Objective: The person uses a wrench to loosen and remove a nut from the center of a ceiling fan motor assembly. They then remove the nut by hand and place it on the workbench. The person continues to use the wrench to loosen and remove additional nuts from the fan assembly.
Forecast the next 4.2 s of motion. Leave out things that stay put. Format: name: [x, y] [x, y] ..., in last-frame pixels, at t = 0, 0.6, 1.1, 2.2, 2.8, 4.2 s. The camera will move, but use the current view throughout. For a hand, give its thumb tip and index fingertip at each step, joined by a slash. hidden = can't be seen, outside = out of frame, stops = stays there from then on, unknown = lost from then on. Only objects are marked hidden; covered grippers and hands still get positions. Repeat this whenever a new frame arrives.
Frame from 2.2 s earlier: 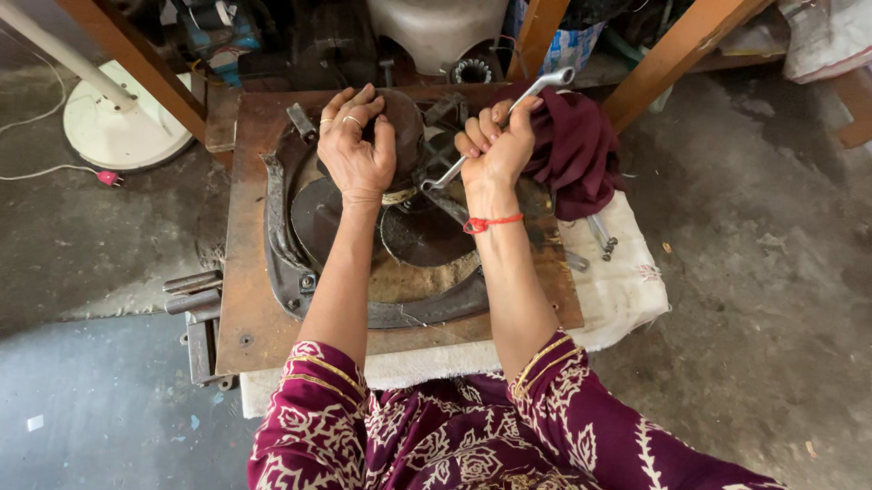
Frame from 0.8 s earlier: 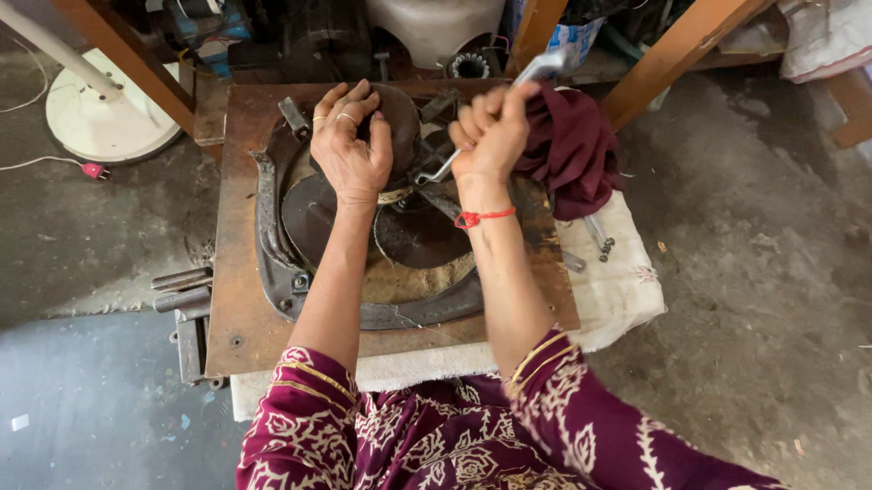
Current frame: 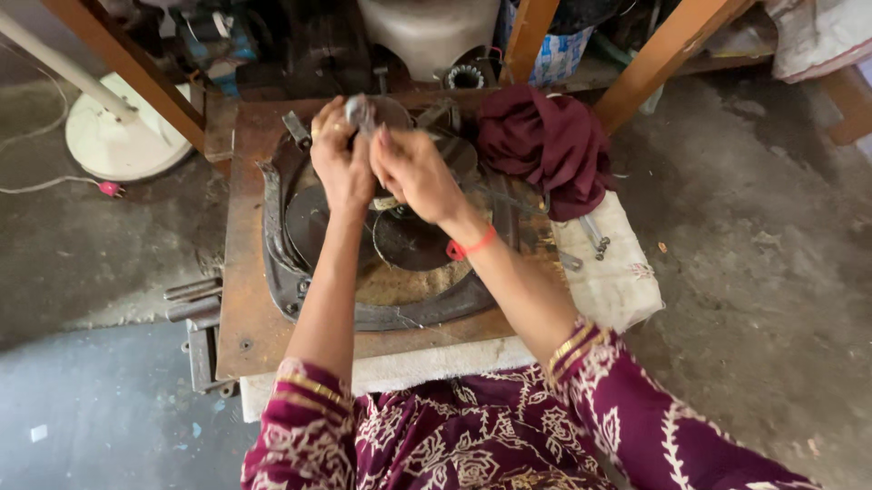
silver offset ring wrench: [373, 140] [479, 199] [482, 173] [471, 177] [462, 108] [466, 111]
left hand: [366, 126]/[364, 102] [408, 204]/[403, 173] [417, 193]/[416, 184] [403, 220]/[414, 222] [402, 111]/[377, 91] [403, 114]/[377, 93]
right hand: [382, 136]/[386, 176] [450, 202]/[462, 193] [460, 185]/[473, 175] [474, 153]/[456, 162] [492, 69]/[464, 89] [503, 72]/[470, 99]

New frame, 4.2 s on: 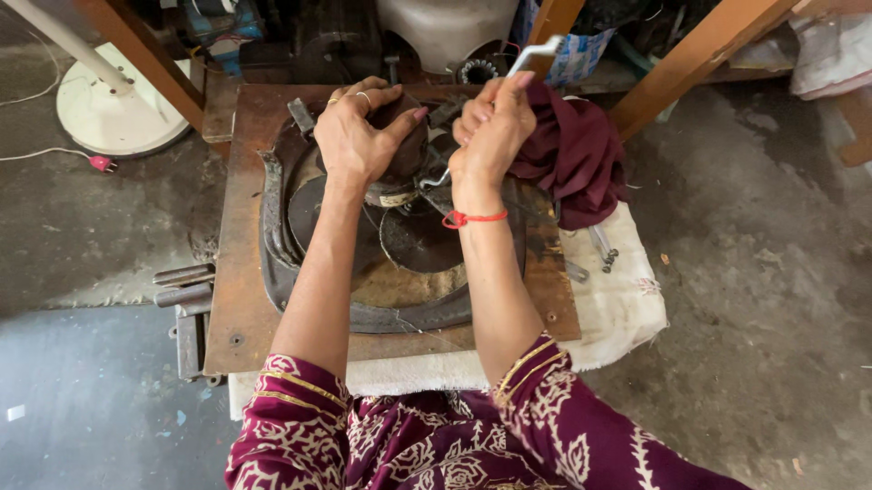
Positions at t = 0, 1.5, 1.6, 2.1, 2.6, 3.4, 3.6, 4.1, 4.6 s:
silver offset ring wrench: [488, 113] [504, 130] [509, 129] [507, 131] [507, 126] [380, 221] [389, 273] [505, 120] [513, 130]
right hand: [531, 73]/[493, 100] [564, 90]/[528, 109] [565, 93]/[526, 113] [562, 94]/[520, 119] [563, 89]/[520, 113] [353, 243]/[376, 237] [355, 311]/[380, 287] [556, 81]/[518, 110] [573, 100]/[528, 121]

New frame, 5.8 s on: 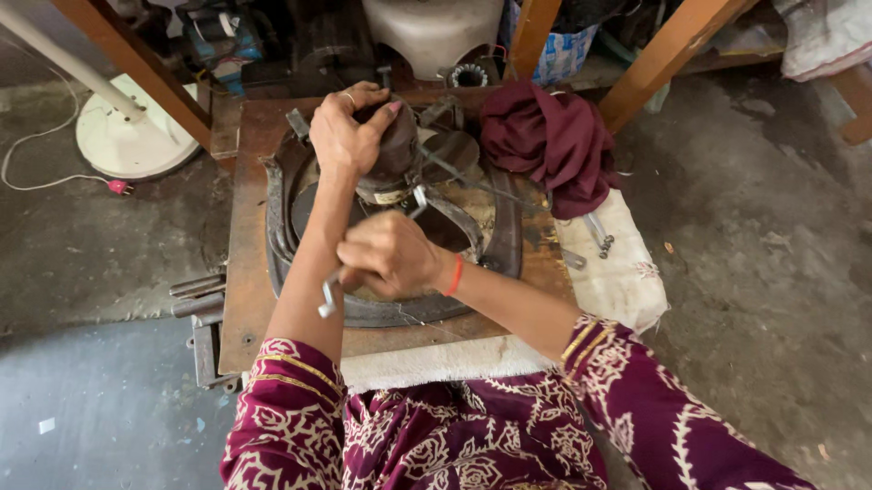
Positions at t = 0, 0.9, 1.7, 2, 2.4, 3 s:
silver offset ring wrench: [372, 249] [486, 124] [468, 108] [377, 176] [434, 171] [494, 127]
right hand: [336, 284]/[359, 268] [543, 83]/[503, 108] [510, 63]/[472, 96] [354, 182]/[365, 194] [435, 160]/[422, 180] [551, 89]/[512, 111]

